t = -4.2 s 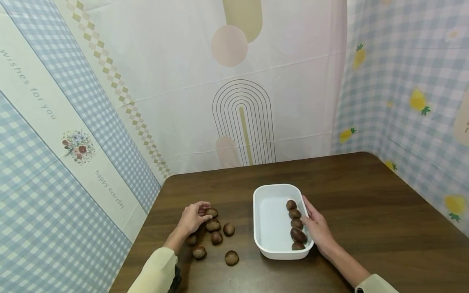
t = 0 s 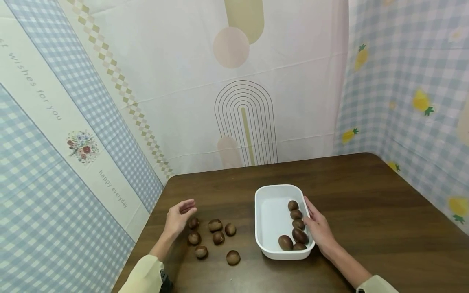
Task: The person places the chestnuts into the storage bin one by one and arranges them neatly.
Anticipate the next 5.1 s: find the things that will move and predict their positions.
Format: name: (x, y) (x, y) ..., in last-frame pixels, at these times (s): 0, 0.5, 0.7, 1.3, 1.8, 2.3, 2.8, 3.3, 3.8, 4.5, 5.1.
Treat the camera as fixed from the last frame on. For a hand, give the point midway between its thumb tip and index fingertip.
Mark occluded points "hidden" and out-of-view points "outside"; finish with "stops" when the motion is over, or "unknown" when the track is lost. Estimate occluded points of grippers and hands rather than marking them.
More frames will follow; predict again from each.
brown chestnut: (193, 223) (194, 222) (194, 222) (199, 204) (239, 192) (273, 205) (282, 220) (287, 229) stops
left hand: (198, 204) (196, 219) (196, 220) (202, 202) (241, 190) (276, 203) (284, 218) (287, 225) (255, 190) (193, 207) (193, 228)

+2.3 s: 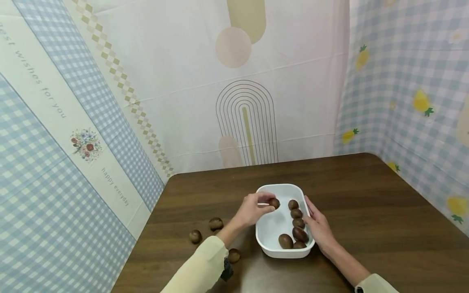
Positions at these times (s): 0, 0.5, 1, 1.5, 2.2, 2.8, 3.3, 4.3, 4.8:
brown chestnut: (274, 203) (283, 218) (288, 228) stops
brown chestnut: (195, 236) (195, 236) (195, 236) (195, 236) (195, 236) (195, 238) (195, 239) (197, 213) (228, 194)
left hand: (276, 202) (284, 217) (287, 224) (256, 189) (194, 205) (194, 226) (197, 233) (201, 212) (232, 192)

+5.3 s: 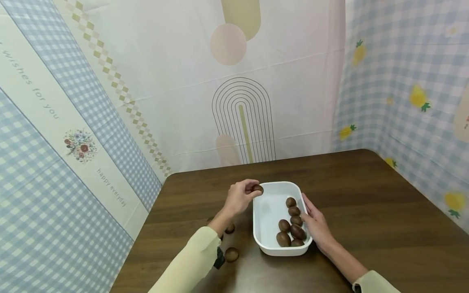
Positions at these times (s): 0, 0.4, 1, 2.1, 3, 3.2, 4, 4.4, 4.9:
brown chestnut: (258, 190) (272, 198) (282, 211) (283, 214) stops
brown chestnut: (200, 249) (200, 249) (200, 249) (200, 249) (200, 249) (200, 249) (204, 252) (211, 236) (234, 205)
left hand: (261, 187) (277, 196) (285, 208) (245, 178) (200, 225) (200, 233) (209, 248) (214, 232) (238, 203)

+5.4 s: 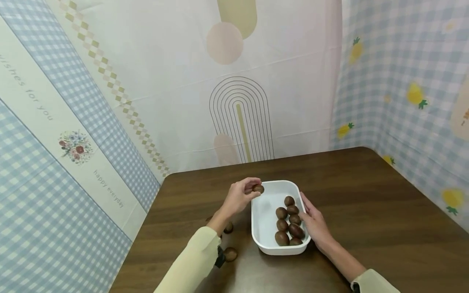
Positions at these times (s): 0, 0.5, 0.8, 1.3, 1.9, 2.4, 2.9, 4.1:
brown chestnut: (258, 190) (273, 189) (276, 197) (280, 203) stops
left hand: (262, 187) (277, 187) (281, 194) (285, 201) (280, 195) (258, 180) (226, 185) (224, 238)

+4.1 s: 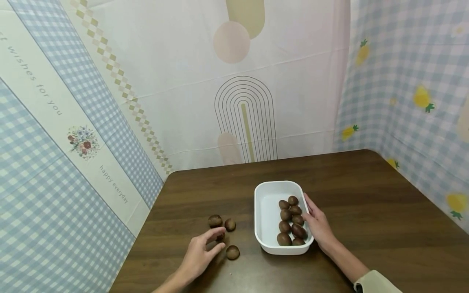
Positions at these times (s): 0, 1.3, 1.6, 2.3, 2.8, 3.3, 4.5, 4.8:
brown chestnut: (232, 252) (239, 219) (252, 211) (270, 225) (272, 233) (271, 241) stops
left hand: (227, 236) (244, 218) (257, 210) (276, 224) (277, 230) (278, 220) (235, 223) (235, 219)

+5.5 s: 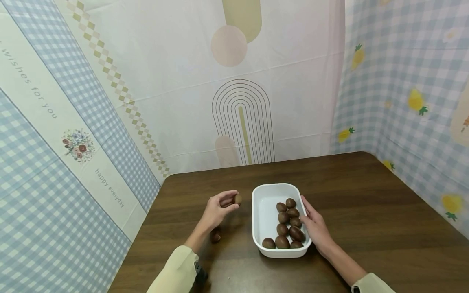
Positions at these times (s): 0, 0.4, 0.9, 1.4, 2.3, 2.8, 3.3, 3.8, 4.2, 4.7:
brown chestnut: (237, 199) (259, 201) (268, 210) (272, 224) (271, 233) stops
brown chestnut: (215, 236) (215, 236) (215, 236) (215, 236) (215, 236) (215, 236) (215, 236) (216, 236) (219, 238) (225, 242)
left hand: (240, 199) (263, 200) (272, 210) (275, 223) (263, 199) (218, 190) (208, 212) (216, 230) (221, 237) (228, 240)

